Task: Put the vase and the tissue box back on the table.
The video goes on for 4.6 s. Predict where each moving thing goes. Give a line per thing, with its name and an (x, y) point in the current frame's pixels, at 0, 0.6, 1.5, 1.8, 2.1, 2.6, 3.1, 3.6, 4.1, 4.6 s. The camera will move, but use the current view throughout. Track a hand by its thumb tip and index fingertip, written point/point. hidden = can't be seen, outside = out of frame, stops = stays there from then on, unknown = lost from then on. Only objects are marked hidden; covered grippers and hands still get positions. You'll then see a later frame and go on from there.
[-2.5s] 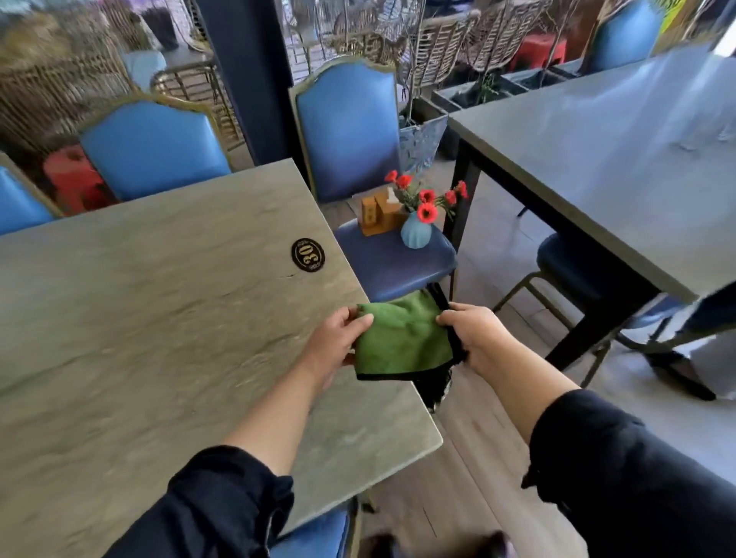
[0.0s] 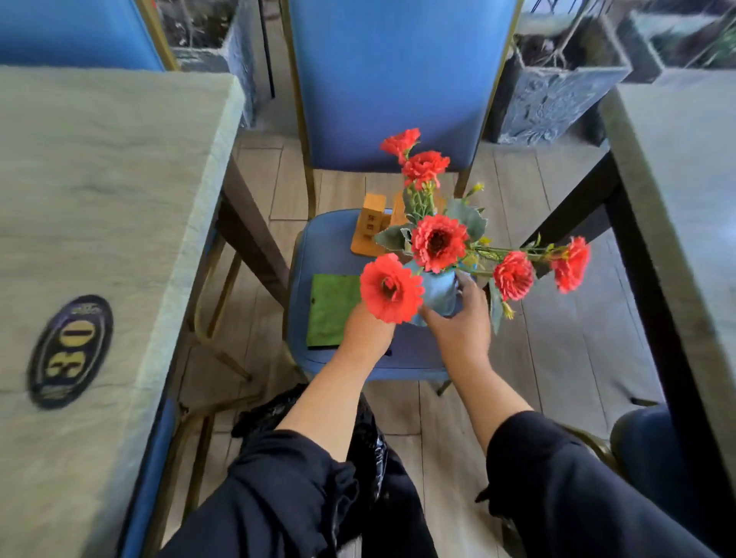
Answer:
blue vase with red flowers: (436, 290) outside outside hidden hidden outside outside outside outside outside
left hand: (398, 309)/(394, 312) outside outside unknown
right hand: (423, 306)/(458, 277) outside outside unknown

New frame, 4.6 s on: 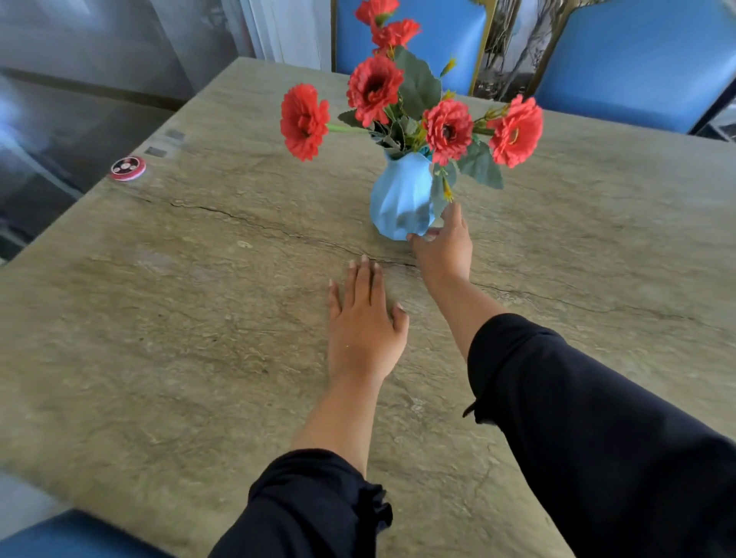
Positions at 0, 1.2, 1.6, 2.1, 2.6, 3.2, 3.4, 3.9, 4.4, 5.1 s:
wooden tissue box: outside outside outside outside outside outside outside outside outside (537, 238)
left hand: (393, 304)/(372, 264) outside outside outside outside outside outside outside outside (644, 269)/(600, 242)
right hand: (415, 233)/(438, 199) outside outside outside outside outside outside outside outside (694, 309)/(735, 206)

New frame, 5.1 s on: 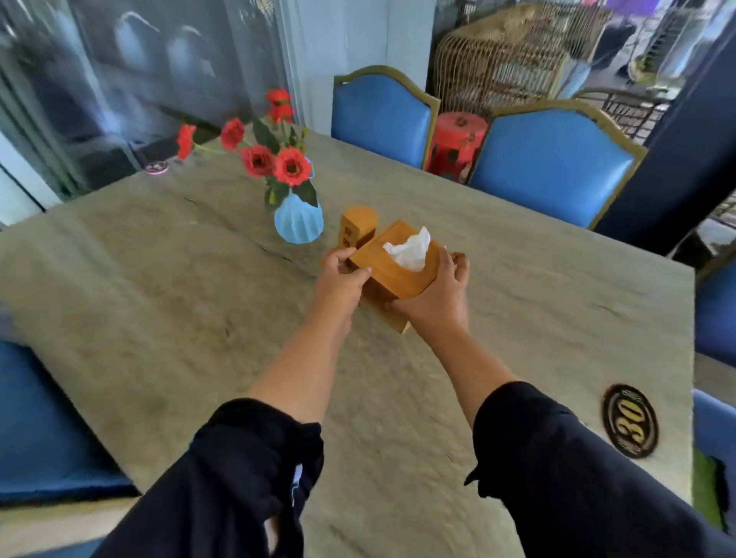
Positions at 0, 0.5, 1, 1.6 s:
wooden tissue box: (393, 266) (370, 253) (367, 249) (366, 245)
left hand: (368, 269)/(354, 249) (345, 253)/(332, 240) (357, 288)/(362, 269) (354, 320)/(344, 293)
right hand: (388, 301)/(445, 244) (361, 280)/(404, 231) (382, 287)/(398, 243) (381, 280)/(399, 237)

